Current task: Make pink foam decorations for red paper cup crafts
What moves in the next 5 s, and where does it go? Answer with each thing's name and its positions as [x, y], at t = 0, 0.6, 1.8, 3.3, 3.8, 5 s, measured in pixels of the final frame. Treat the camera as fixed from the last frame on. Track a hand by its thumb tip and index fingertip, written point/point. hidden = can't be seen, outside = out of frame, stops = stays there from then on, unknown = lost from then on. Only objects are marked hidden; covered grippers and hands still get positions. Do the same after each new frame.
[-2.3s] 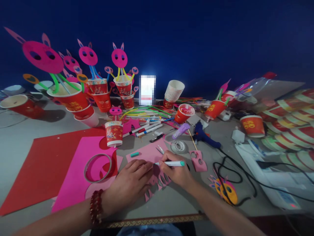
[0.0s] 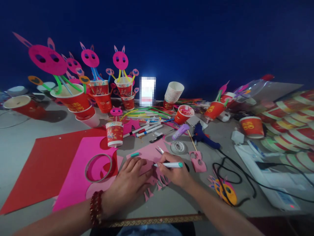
white marker with teal end: [169, 165] [169, 165] [171, 164] [171, 163] [174, 160] [164, 165]
left hand: [148, 181]/[153, 173] [149, 182]/[153, 173] [149, 182]/[155, 171] [149, 182]/[155, 171] [148, 181]/[155, 169] [143, 196]/[147, 172]
right hand: [160, 162]/[164, 168] [160, 163]/[164, 168] [161, 161]/[166, 167] [161, 162]/[166, 167] [164, 155]/[165, 160] [155, 163]/[158, 169]

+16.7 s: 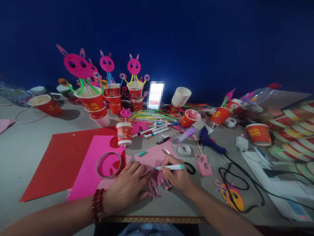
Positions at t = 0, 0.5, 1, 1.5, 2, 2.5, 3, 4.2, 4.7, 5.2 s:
white marker with teal end: [170, 167] [169, 168] [169, 167] [171, 167] [169, 168] [169, 167] [169, 168] [177, 163] [189, 165] [203, 172]
left hand: [151, 195]/[154, 172] [151, 194]/[153, 172] [151, 197]/[153, 173] [152, 196]/[155, 171] [152, 195]/[154, 171] [151, 195]/[154, 171] [151, 196]/[154, 171] [152, 193]/[154, 172] [148, 180]/[154, 174] [155, 174]/[159, 168]
right hand: [164, 165]/[165, 171] [163, 165]/[165, 171] [163, 166]/[165, 171] [166, 164]/[168, 170] [163, 165]/[165, 171] [164, 165]/[166, 171] [164, 166]/[166, 172] [170, 159]/[170, 160] [186, 170]/[183, 155] [207, 181]/[207, 170]

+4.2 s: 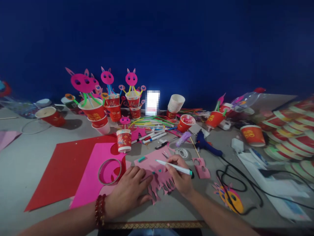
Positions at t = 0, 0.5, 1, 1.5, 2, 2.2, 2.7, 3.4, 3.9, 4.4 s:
white marker with teal end: [175, 167] [186, 169] [199, 175] [201, 168] [197, 169] [194, 171] [172, 177] [170, 184] [160, 156] [157, 141]
teal marker cap: [141, 159] [141, 159] hidden hidden hidden hidden [157, 170] [160, 181] [148, 155] hidden
left hand: [152, 198]/[154, 177] [148, 185]/[153, 179] [154, 178]/[158, 173] [156, 148]/[158, 146] [144, 158]/[145, 157] [151, 159]/[152, 158] [159, 171]/[160, 170] [158, 181]/[158, 181] [147, 157]/[150, 156] [149, 149]/[152, 145]
right hand: [168, 163]/[167, 165] [183, 173]/[178, 159] [203, 183]/[202, 172] [208, 177]/[214, 164] [204, 178]/[208, 166] [203, 181]/[201, 173] [180, 183]/[172, 176] [168, 183]/[169, 187] [172, 172]/[172, 157] [179, 181]/[174, 181]

